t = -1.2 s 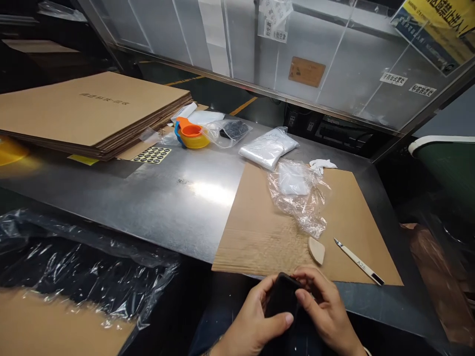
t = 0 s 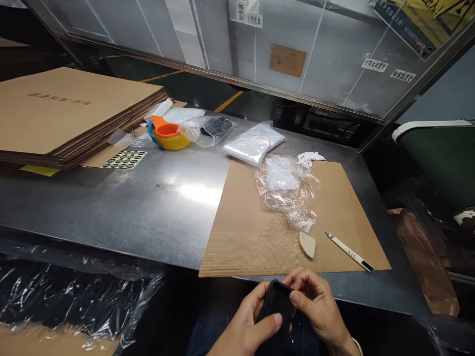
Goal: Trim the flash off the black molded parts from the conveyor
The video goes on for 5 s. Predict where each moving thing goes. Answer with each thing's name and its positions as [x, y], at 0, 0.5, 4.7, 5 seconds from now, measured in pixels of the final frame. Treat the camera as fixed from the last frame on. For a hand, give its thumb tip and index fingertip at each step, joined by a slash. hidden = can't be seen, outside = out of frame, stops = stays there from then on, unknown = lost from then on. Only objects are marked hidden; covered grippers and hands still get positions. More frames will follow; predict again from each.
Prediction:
black molded plastic housing: [275, 310] [254, 311] [208, 288] [215, 281]
left hand: [285, 315]/[288, 299] [255, 272]/[277, 304] [173, 291]/[184, 260] [183, 276]/[194, 250]
right hand: [292, 294]/[296, 295] [339, 252]/[330, 255] unknown

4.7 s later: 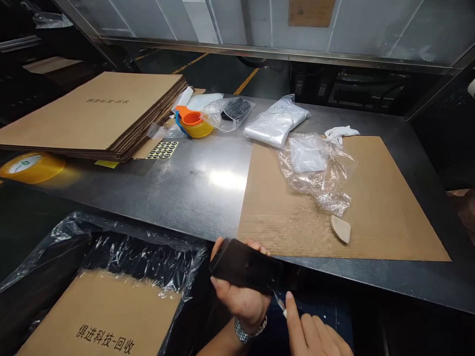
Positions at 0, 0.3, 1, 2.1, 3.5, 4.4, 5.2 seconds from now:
black molded plastic housing: [246, 266] [251, 259] [266, 262] [271, 263] [275, 263] [277, 263] [297, 277]
cream-handled trimming knife: hidden hidden [305, 307] [310, 305] [317, 326] hidden [306, 312]
left hand: [215, 266]/[221, 239] [222, 253]/[229, 230] [245, 237]/[258, 220] [253, 234]/[264, 222] [259, 230]/[273, 220] [259, 231]/[281, 231] [288, 243]/[310, 268]

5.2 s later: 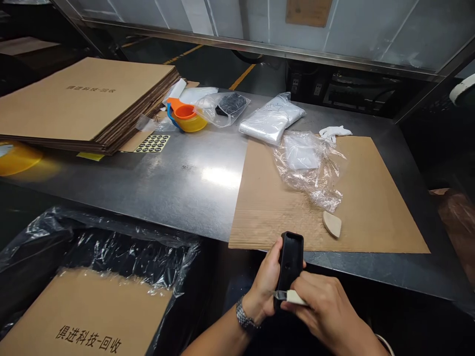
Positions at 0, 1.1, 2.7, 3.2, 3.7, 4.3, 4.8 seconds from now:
black molded plastic housing: [289, 269] [291, 277] [296, 297] [301, 307] [297, 300] [288, 280] [283, 277]
cream-handled trimming knife: [298, 298] [365, 225] [373, 232] stops
left hand: [282, 237]/[302, 260] [284, 239]/[309, 269] [296, 250]/[306, 259] [296, 257]/[316, 281] [293, 255]/[316, 291] [285, 242]/[302, 256] [279, 240]/[302, 271]
right hand: [285, 299]/[299, 310] [362, 224]/[365, 219] [292, 290]/[294, 269] [304, 264]/[297, 261] [315, 248]/[304, 246] [322, 307]/[294, 310] [322, 297]/[309, 287]

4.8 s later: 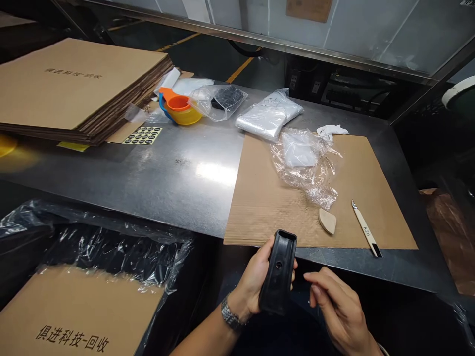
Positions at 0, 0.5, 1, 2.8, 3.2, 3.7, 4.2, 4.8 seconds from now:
black molded plastic housing: [278, 273] [279, 276] [279, 279] [281, 227] [283, 209] stops
small clear plastic bag: hidden hidden hidden hidden hidden [310, 177] [294, 193] [280, 192]
left hand: [275, 237]/[297, 266] [275, 237]/[290, 238] [273, 238]/[287, 238] [279, 203]/[276, 199] [276, 200]/[272, 188] [275, 203]/[276, 189] [293, 193]/[291, 206] [264, 192]/[275, 188]
right hand: [317, 291]/[304, 282] [291, 269]/[295, 275] [302, 234]/[298, 255] [319, 189]/[313, 189] [301, 180]/[303, 179] [313, 171]/[313, 173] [290, 204]/[298, 210] [288, 200]/[285, 204]

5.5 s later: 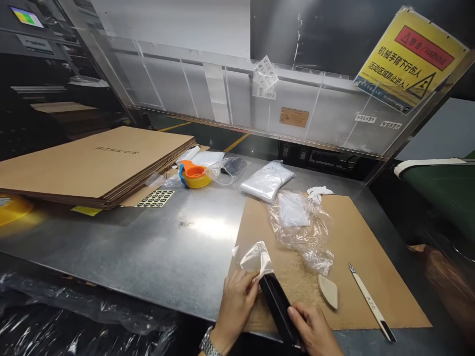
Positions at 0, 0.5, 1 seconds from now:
black molded plastic housing: [282, 311] [277, 318] [271, 308]
small clear plastic bag: [254, 260] [253, 271] [264, 295]
left hand: [257, 278]/[262, 274] [265, 297]/[271, 289] [276, 333]/[288, 321]
right hand: [288, 308]/[297, 333] [285, 315]/[286, 329] [287, 312]/[282, 295]

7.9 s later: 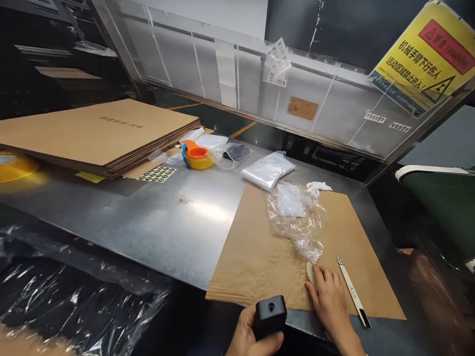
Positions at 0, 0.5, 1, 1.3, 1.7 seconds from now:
black molded plastic housing: [269, 316] [271, 341] [274, 352] [271, 348] outside
beige wedge-shaped pad: [310, 272] [310, 272] [313, 273] [309, 282] [296, 345]
left hand: [281, 339]/[282, 308] outside/[282, 341] outside/[290, 348] outside/[286, 343] outside
right hand: [310, 280]/[313, 265] [301, 323]/[292, 302] [311, 279]/[312, 265] [309, 287]/[308, 274] outside/[281, 330]

